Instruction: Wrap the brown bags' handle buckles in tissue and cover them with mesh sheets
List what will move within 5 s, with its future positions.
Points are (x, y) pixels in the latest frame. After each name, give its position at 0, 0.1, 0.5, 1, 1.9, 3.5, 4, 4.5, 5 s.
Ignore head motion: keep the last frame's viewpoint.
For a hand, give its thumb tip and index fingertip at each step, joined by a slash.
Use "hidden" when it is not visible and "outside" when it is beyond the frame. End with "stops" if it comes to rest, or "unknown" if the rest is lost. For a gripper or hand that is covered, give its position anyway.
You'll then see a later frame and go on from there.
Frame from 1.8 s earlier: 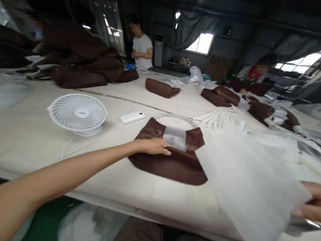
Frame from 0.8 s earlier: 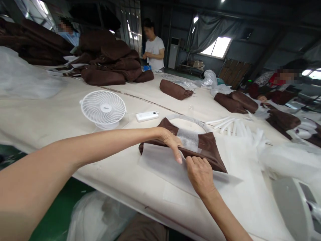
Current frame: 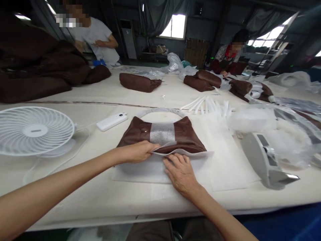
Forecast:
long white foam strip: hidden hidden hidden hidden hidden (199, 99) (191, 99) (200, 87) (252, 163)
left hand: (152, 153)/(160, 151) (150, 154)/(160, 154) (152, 157)/(162, 155) (151, 164)/(163, 155) (156, 160)/(165, 153) unknown
right hand: (166, 168)/(163, 158) (166, 169)/(161, 161) (164, 171)/(156, 163) (156, 176)/(155, 168) (174, 173)/(171, 159) (196, 110)/(192, 108) (183, 107)/(182, 105) (198, 89)/(197, 87) (277, 141)/(271, 141)

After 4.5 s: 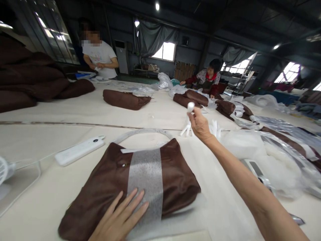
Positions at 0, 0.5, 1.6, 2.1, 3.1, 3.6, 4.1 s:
long white foam strip: (191, 112) (262, 217) (165, 219) hidden hidden hidden hidden
right hand: (189, 115)/(188, 112) (286, 189)/(277, 186) (172, 205)/(173, 200) (182, 201)/(178, 202) outside outside outside

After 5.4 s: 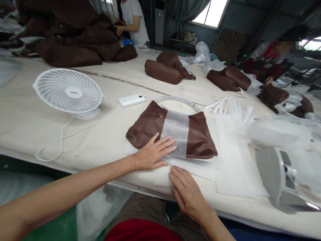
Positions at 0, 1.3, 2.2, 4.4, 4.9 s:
piece of clear tape: hidden hidden hidden outside (300, 232)
left hand: (168, 165)/(176, 148) (161, 165)/(172, 151) (164, 147)/(170, 143) unknown
right hand: (176, 189)/(169, 174) (171, 154)/(171, 156) (173, 149)/(176, 152) outside (308, 225)/(299, 233)

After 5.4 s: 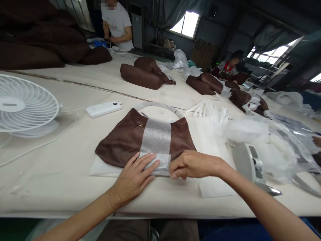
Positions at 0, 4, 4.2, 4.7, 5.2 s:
piece of clear tape: (169, 170) (162, 163) stops
piece of clear tape: hidden (218, 213) (159, 184) (143, 158) (145, 157)
left hand: (152, 174)/(159, 163) (141, 168)/(149, 162) (140, 168)/(148, 161) (140, 169)/(144, 162) (141, 171)/(145, 162)
right hand: (172, 178)/(176, 187) (221, 207)/(226, 228) (159, 188)/(164, 192) (147, 158)/(153, 159) (150, 157)/(149, 157)

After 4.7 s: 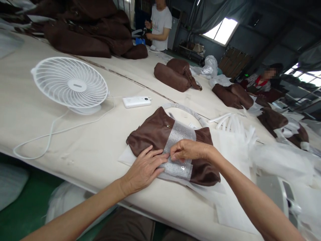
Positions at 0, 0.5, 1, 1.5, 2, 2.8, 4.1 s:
piece of clear tape: (170, 159) (174, 159) (164, 164) (162, 164) (163, 170) (166, 169) (168, 159)
left hand: (163, 168)/(167, 163) (164, 171)/(168, 162) (162, 168)/(169, 161) (162, 168)/(170, 159) (161, 166)/(168, 166) (154, 167)/(163, 169) (155, 166)/(168, 167)
right hand: (173, 160)/(179, 163) (179, 162)/(177, 161) (166, 170)/(165, 166) (164, 170)/(163, 166) (166, 176)/(164, 175) (176, 177)/(174, 185) (172, 160)/(172, 153)

